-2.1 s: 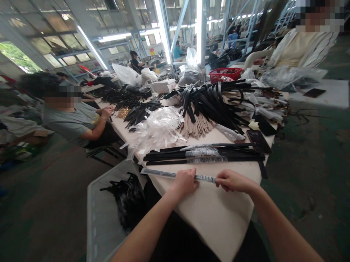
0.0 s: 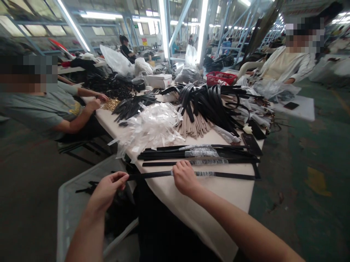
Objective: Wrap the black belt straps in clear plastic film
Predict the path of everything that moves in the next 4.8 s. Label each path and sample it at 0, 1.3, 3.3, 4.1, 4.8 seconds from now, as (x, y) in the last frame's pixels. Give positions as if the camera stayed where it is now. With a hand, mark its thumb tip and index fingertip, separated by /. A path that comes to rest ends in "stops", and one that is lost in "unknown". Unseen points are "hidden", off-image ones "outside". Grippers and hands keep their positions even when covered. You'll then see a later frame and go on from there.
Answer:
black belt strap: (196, 174) (205, 162) stops
clear plastic sleeve: (194, 174) (209, 162) stops
left hand: (133, 176)/(131, 177) (187, 166)/(189, 168) (194, 180)/(193, 186) (194, 168)/(195, 172) (196, 168)/(195, 172)
right hand: (174, 172)/(174, 174) (217, 122)/(218, 121) unknown

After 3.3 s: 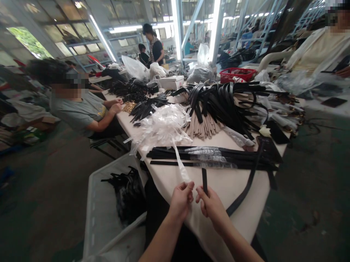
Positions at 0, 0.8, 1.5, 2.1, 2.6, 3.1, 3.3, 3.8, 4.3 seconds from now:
black belt strap: hidden (244, 222) (245, 222) (249, 226) (247, 230) (253, 230) (252, 234) (248, 220) (232, 209)
clear plastic sleeve: (181, 166) (185, 165) (184, 164) (187, 163) (185, 164) (189, 170) (190, 172) (179, 178) (176, 186)
left hand: (193, 183)/(193, 189) (194, 170)/(196, 174) (195, 171)/(196, 175) (200, 184)/(203, 192) (207, 193)/(212, 208) (213, 194)/(215, 214) (217, 198)/(219, 219) (215, 201)/(221, 223) (215, 200)/(223, 221)

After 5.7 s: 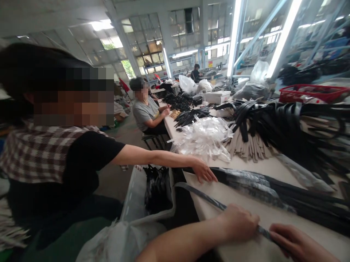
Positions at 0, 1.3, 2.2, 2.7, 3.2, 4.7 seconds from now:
black belt strap: (257, 229) (259, 202) (247, 195) (254, 201) (247, 191) (244, 189)
clear plastic sleeve: (211, 200) (230, 197) (253, 198) (254, 201) (242, 189) (240, 187)
left hand: (254, 228)/(249, 222) (181, 183)/(179, 190) (180, 162)/(178, 167) (299, 229)/(292, 222) (254, 196)/(251, 189) (221, 164)/(219, 161)
right hand: (267, 234)/(277, 250) (265, 202)/(263, 193) (286, 216)/(277, 203) (316, 228)/(328, 250) (341, 229)/outside (282, 151)/(279, 149)

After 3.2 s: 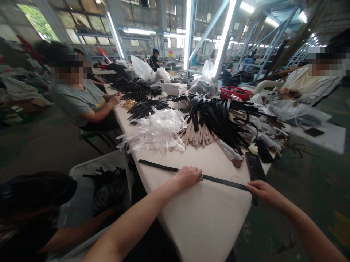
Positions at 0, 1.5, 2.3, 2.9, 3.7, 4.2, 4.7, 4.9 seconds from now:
black belt strap: hidden (199, 134) (196, 184) (192, 253) outside (231, 248) (217, 214) (211, 239)
clear plastic sleeve: hidden hidden (151, 147) (171, 175) (182, 187) (174, 181) (177, 183) (169, 179)
left hand: (201, 180)/(199, 175) (176, 158)/(174, 156) (158, 152)/(159, 156) (173, 200)/(175, 205) (176, 171)/(176, 170) (142, 146)/(145, 148) (158, 164)/(159, 170) (190, 198)/(194, 201)
right hand: (245, 187)/(252, 195) (217, 141)/(216, 139) unknown

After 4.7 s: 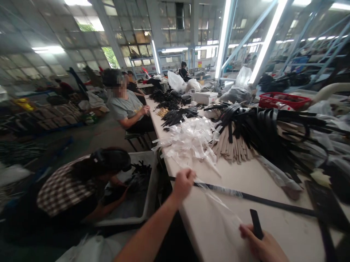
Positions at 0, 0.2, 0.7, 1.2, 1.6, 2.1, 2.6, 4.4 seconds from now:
black belt strap: (265, 251) outside outside outside outside outside (254, 238) (237, 224)
clear plastic sleeve: (212, 196) (202, 190) (195, 188) (207, 189) (191, 185) (191, 182) (187, 187) (200, 204)
left hand: (194, 172)/(194, 178) (230, 219)/(232, 224) (217, 198)/(216, 200) (222, 204)/(222, 207) (213, 201)/(213, 206) (218, 209)/(217, 218) (225, 210)/(218, 210) (235, 226)/(229, 219)
right hand: (241, 225)/(243, 239) (228, 214)/(232, 227) (234, 217)/(228, 225) (226, 217)/(220, 229) (228, 234)/(229, 244) (233, 227)/(234, 241) (239, 232)/(242, 242) unknown

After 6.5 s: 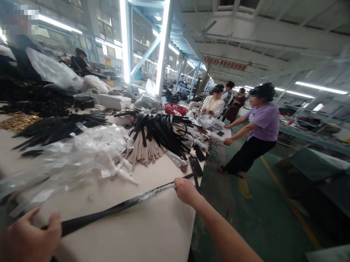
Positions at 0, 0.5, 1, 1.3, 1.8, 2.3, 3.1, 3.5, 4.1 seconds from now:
black belt strap: (148, 195) (148, 195) (140, 198) (138, 198) (133, 199) (138, 198) (144, 199) outside hidden
clear plastic sleeve: (148, 195) (143, 197) (138, 199) (136, 199) (132, 200) (139, 197) (152, 196) outside hidden
black belt strap: (148, 196) (144, 196) (143, 197) (139, 198) (135, 199) (140, 201) (145, 202) outside hidden
clear plastic sleeve: (154, 192) (158, 190) (145, 195) (145, 195) (136, 199) (140, 200) (145, 201) outside hidden
right hand: (176, 187)/(176, 186) (172, 189)/(172, 184) (172, 187)/(171, 182) (173, 189)/(171, 181) (171, 191)/(170, 189) (181, 192)/(181, 193) (192, 190)/(190, 187) (63, 219)/(61, 221) outside

